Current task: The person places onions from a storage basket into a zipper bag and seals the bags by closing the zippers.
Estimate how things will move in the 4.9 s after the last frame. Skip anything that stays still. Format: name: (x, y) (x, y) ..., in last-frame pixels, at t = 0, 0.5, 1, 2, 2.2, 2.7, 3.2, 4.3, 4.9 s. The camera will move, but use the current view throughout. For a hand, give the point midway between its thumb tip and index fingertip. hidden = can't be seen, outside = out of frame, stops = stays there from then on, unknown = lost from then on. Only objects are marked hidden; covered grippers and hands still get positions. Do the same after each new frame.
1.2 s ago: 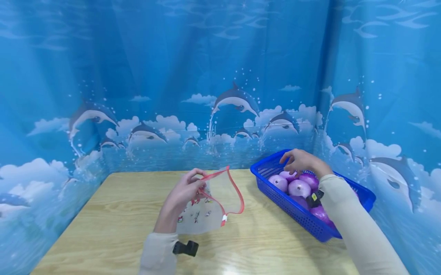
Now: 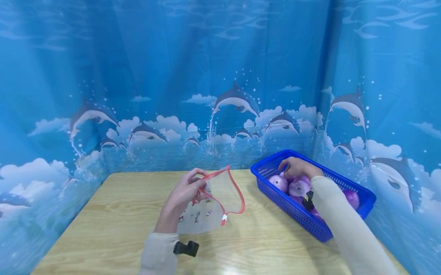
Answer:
pale purple onion: (278, 185) (278, 185) (277, 183) (277, 184) (277, 182) (279, 175) (278, 165) (259, 167) (251, 171)
right hand: (281, 175) (278, 176) (273, 180) (272, 181) (273, 179) (276, 170) (274, 159) (255, 161) (246, 166)

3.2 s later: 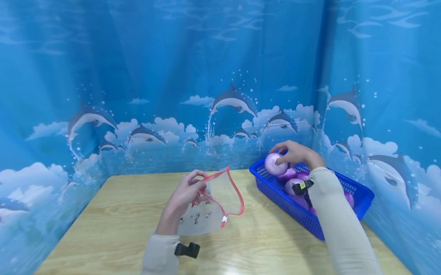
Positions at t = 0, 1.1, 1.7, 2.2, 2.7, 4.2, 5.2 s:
pale purple onion: (276, 164) (257, 166) (249, 170) (239, 174) (234, 176) (223, 180) (208, 191)
left hand: (206, 181) (206, 181) (205, 179) (205, 178) (205, 178) (198, 172) (198, 172)
right hand: (272, 158) (253, 161) (244, 166) (235, 169) (228, 173) (219, 175) (227, 170)

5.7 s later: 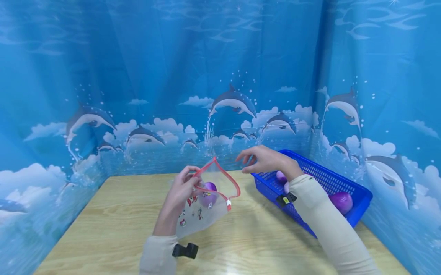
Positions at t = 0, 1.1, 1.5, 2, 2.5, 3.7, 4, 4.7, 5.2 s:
right hand: (238, 168) (268, 170) (276, 174) (283, 176) (287, 177) (290, 181) (289, 182) (288, 183) (284, 183)

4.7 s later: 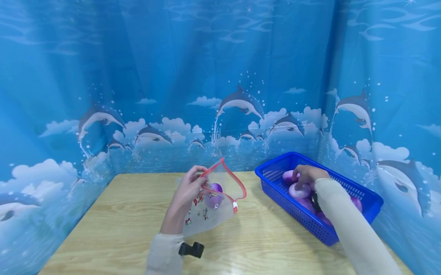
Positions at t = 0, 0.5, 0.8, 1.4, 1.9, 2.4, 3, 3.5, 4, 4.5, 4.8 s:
pale purple onion: (300, 191) (297, 191) (297, 191) (297, 188) (295, 181) (294, 176) (287, 171) (280, 170) (271, 169) (261, 171) (256, 173)
right hand: (295, 185) (291, 186) (289, 186) (289, 183) (289, 177) (287, 172) (281, 167) (274, 164) (264, 164) (254, 166) (249, 168)

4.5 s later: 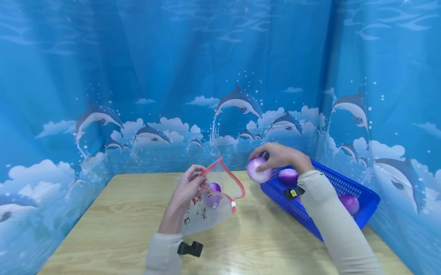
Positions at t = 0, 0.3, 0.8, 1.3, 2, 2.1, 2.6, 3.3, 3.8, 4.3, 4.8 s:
pale purple onion: (259, 170) (254, 172) (250, 172) (248, 172) (245, 173) (244, 174) (241, 176) (237, 177) (234, 179) (227, 183) (223, 187)
right hand: (252, 166) (247, 168) (243, 168) (241, 169) (237, 170) (237, 170) (233, 172) (229, 174) (226, 176) (220, 180) (217, 184)

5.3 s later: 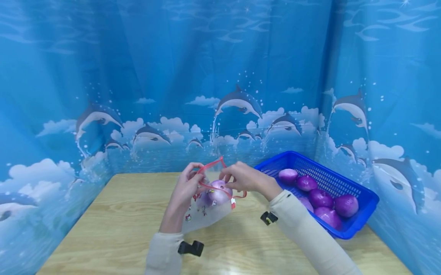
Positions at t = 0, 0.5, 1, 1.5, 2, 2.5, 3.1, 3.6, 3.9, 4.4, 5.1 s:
pale purple onion: (205, 199) (197, 205) (195, 206) (192, 209) (191, 211) stops
pale purple onion: (220, 192) (213, 200) (209, 199) stops
right hand: (221, 186) (219, 193) (219, 191) (229, 172) (237, 169) (253, 163) (272, 167) (286, 170) (292, 173) stops

